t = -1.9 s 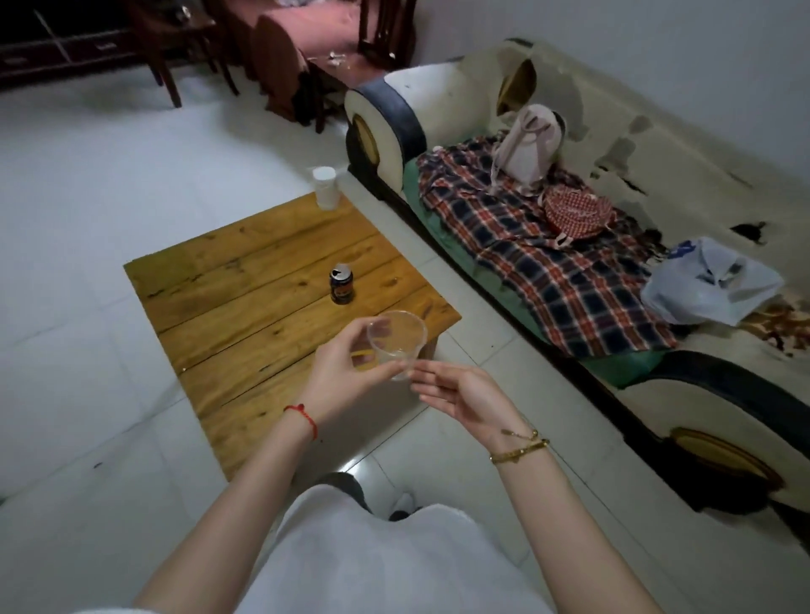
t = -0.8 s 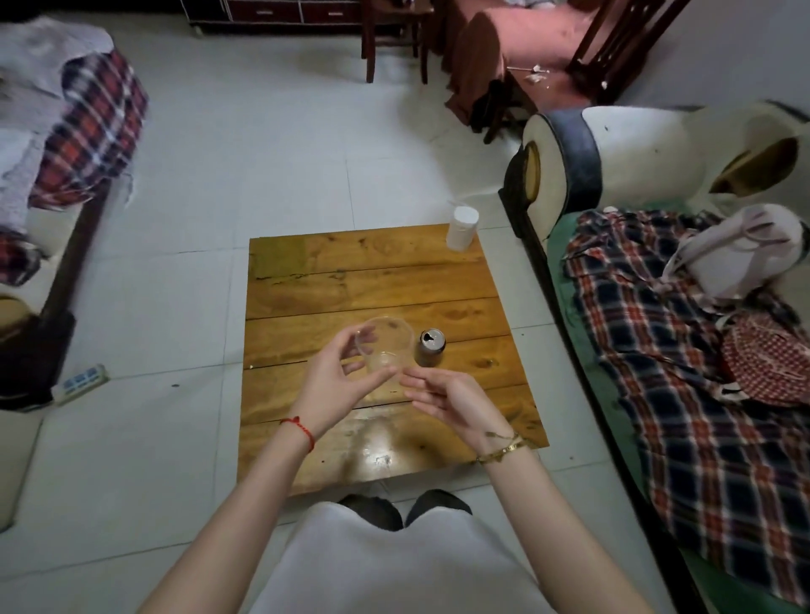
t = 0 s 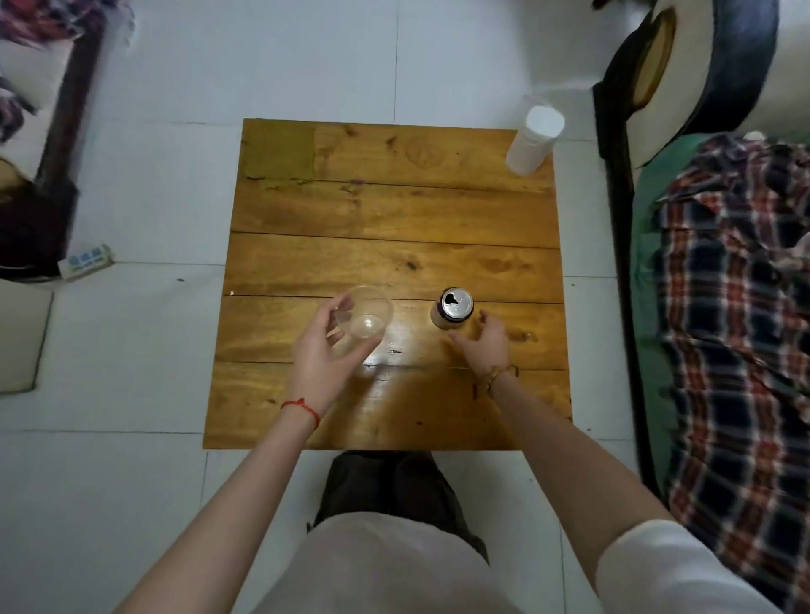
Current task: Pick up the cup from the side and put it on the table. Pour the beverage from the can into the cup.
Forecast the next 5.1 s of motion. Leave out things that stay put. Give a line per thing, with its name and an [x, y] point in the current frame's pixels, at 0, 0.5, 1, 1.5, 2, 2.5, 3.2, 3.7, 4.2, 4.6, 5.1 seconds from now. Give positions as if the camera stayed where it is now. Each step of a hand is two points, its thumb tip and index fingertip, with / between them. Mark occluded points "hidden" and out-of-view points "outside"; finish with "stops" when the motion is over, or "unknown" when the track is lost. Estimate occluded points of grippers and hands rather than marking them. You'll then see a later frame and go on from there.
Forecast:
clear plastic cup: [362, 317] [365, 328] [372, 305] [380, 294] [374, 264] [384, 233] [376, 232] [377, 237] [368, 247] [363, 249] [357, 246]
blue Pepsi can: [452, 309] [453, 309] [486, 280] [527, 264] [531, 195] [522, 149] [529, 124] [537, 130] [521, 138] [509, 142] [503, 128]
left hand: [380, 338]/[351, 297] [382, 345]/[354, 306] [390, 333]/[361, 278] [397, 340]/[363, 255] [403, 313]/[361, 218] [412, 286]/[365, 186] [409, 282]/[358, 183] [408, 292]/[357, 192] [400, 302]/[347, 204] [395, 303]/[343, 205] [386, 299]/[338, 204]
right hand: [447, 333]/[480, 314] [432, 317]/[461, 303] [455, 307]/[491, 267] [494, 321]/[543, 213] [502, 282]/[541, 106] [512, 226]/[526, 46] [522, 208]/[538, 13] [531, 215]/[552, 10] [517, 224]/[533, 23] [509, 226]/[519, 22] [502, 218]/[509, 6]

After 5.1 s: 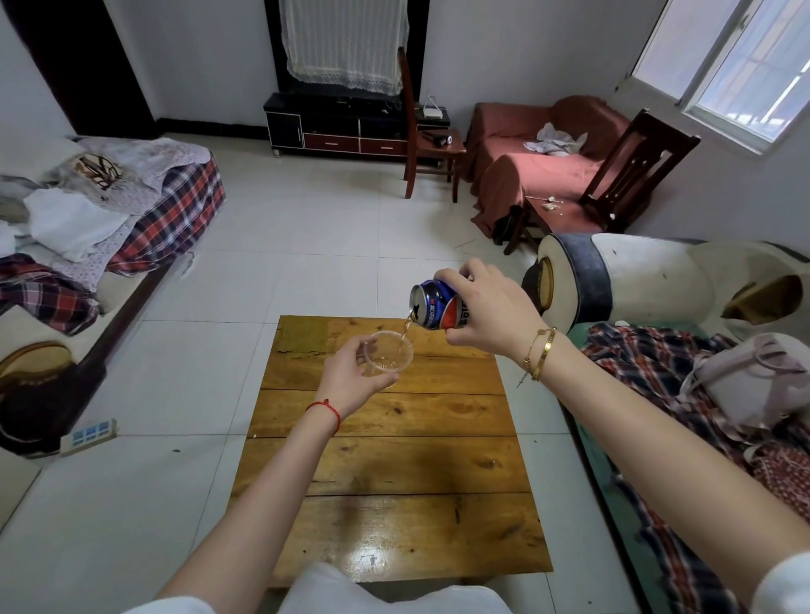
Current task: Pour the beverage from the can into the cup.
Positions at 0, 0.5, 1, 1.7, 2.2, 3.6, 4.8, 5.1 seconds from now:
right hand: [442, 331]/[436, 277] [446, 328]/[440, 273] [452, 324]/[445, 269] [457, 329]/[449, 275] [459, 331]/[451, 275] [454, 343]/[447, 285] stops

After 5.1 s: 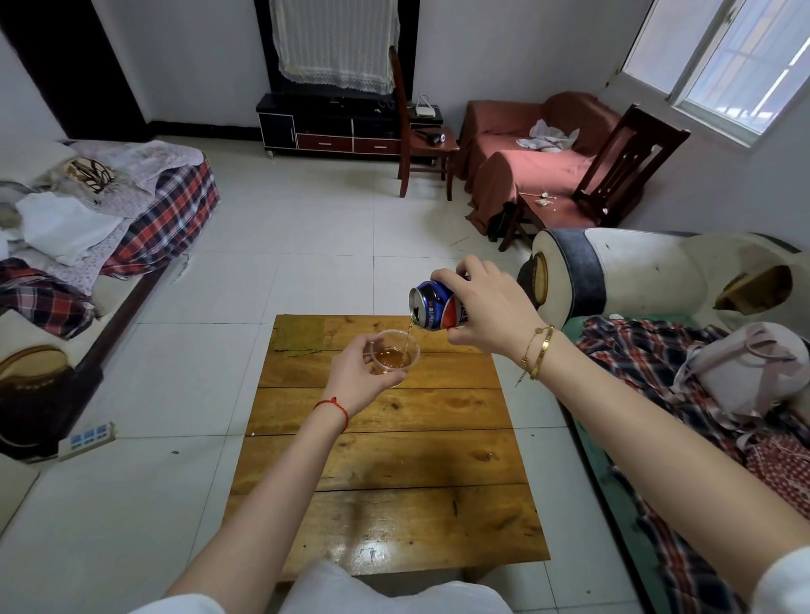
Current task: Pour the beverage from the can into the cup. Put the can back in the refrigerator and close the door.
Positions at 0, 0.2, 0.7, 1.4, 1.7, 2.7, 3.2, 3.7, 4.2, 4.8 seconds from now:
clear plastic cup: [392, 353] [393, 354] [394, 355] [369, 374] [357, 387] [347, 442] stops
blue Pepsi can: [438, 306] [440, 306] [444, 309] [454, 355] [449, 380] [437, 430] [436, 438] [444, 442] [444, 449] [448, 440]
left hand: [407, 374]/[381, 336] [407, 374]/[382, 337] [409, 375]/[384, 338] [387, 390]/[362, 358] [376, 397]/[352, 370] [365, 445]/[344, 427] [365, 454]/[342, 435] [371, 476]/[353, 471] [416, 463]/[421, 465] [427, 452]/[432, 457]
right hand: [445, 332]/[435, 276] [446, 332]/[436, 275] [450, 334]/[440, 278] [449, 380]/[455, 334] [439, 400]/[452, 365] [422, 440]/[438, 425] [422, 449]/[439, 431] [429, 451]/[446, 434] [434, 464]/[455, 437] [446, 449]/[459, 427]

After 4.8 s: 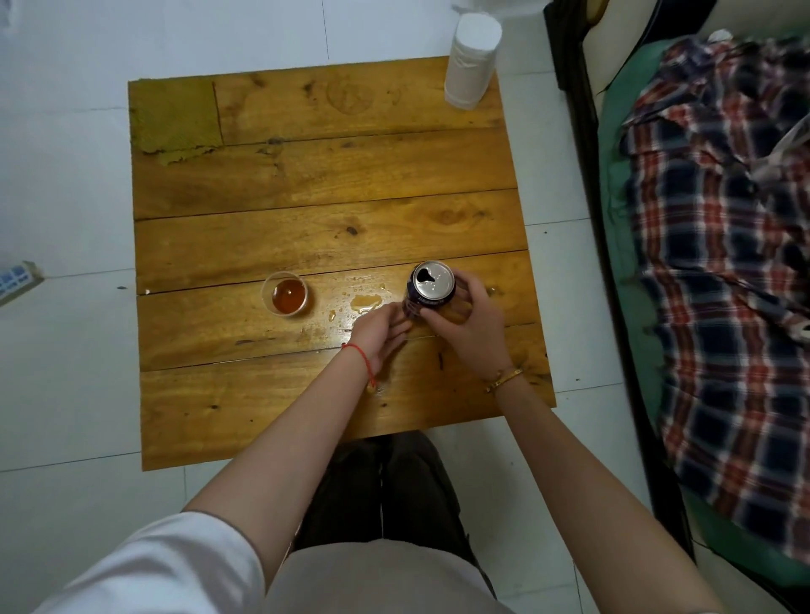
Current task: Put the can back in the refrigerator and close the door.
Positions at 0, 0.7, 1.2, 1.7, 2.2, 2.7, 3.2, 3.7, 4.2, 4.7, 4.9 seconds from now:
blue Pepsi can: [428, 290] [369, 253] [254, 283] outside outside hidden hidden hidden hidden hidden hidden
left hand: [397, 306]/[406, 308] [335, 278]/[352, 284] [221, 331]/[263, 334] outside/[126, 599] outside outside unknown
right hand: [422, 312]/[444, 274] [390, 281]/[406, 195] [300, 305]/[274, 188] outside unknown

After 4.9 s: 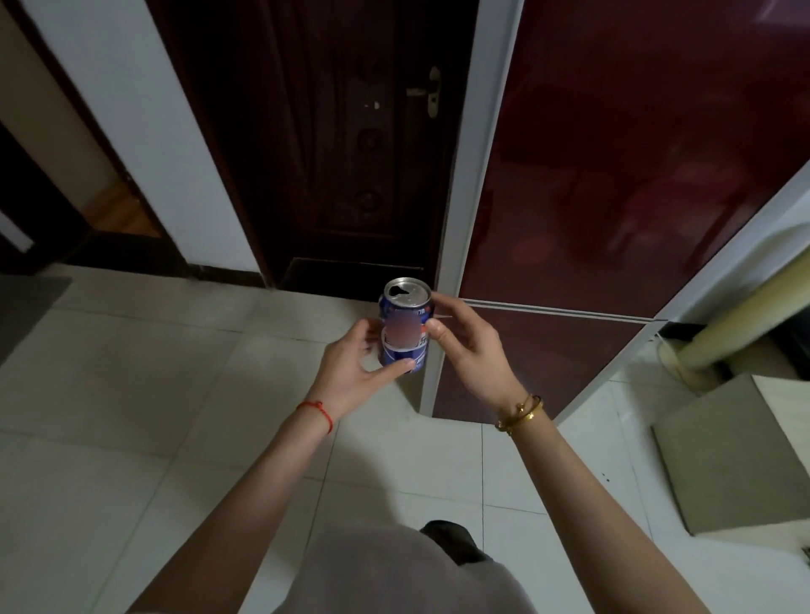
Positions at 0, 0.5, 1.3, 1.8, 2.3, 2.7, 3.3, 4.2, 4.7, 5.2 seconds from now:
blue Pepsi can: [404, 324] [405, 251] [387, 191] [374, 195] [396, 193] [466, 212] [658, 293] outside outside outside
dark red upper refrigerator door: [626, 152] [626, 152] [626, 152] [649, 140] [689, 186] [709, 217] outside outside outside outside
left hand: [416, 366]/[392, 335] [414, 299]/[394, 270] [400, 244]/[383, 215] [390, 250]/[379, 219] [413, 254]/[409, 218] [475, 285]/[484, 239] [623, 369]/[646, 312] outside outside outside
right hand: [428, 321]/[426, 298] [436, 251]/[427, 238] [452, 178]/[455, 157] [445, 176]/[452, 171] [489, 229]/[481, 211] [566, 297]/[580, 246] [785, 443]/outside outside outside outside

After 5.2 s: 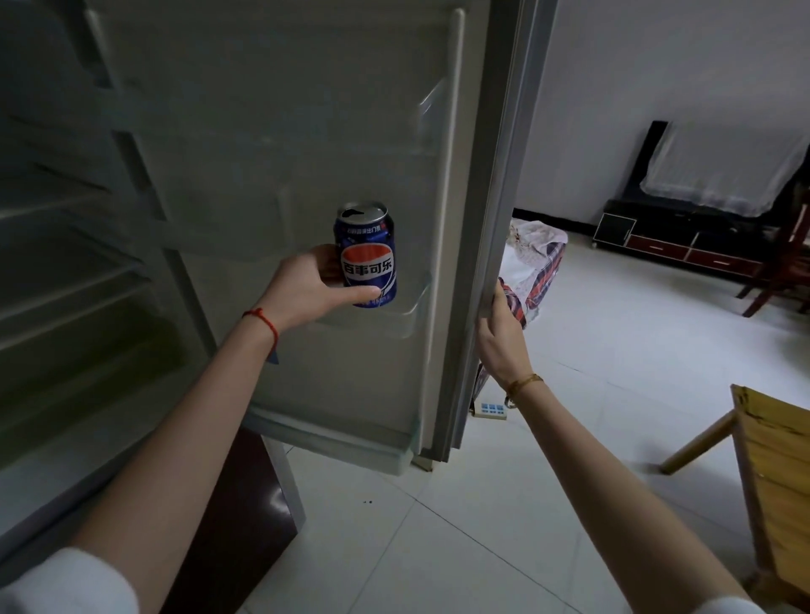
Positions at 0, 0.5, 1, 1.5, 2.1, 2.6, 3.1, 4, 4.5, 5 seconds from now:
blue Pepsi can: [366, 254] [372, 261] [368, 267] [380, 302] [380, 302] [380, 302] hidden hidden hidden hidden
dark red upper refrigerator door: [310, 196] [310, 201] [309, 199] [314, 203] [329, 249] [274, 325] [161, 344] outside outside outside
left hand: [375, 299]/[366, 263] [375, 302]/[373, 274] [375, 303]/[368, 275] [353, 308]/[324, 271] [392, 425]/[342, 381] [372, 519]/[295, 482] outside/[53, 613] outside outside outside
right hand: [480, 311]/[491, 276] [487, 308]/[499, 274] [488, 303]/[495, 274] [490, 311]/[480, 303] [488, 361]/[470, 348] [422, 466]/[392, 419] [217, 562]/[160, 509] outside outside outside

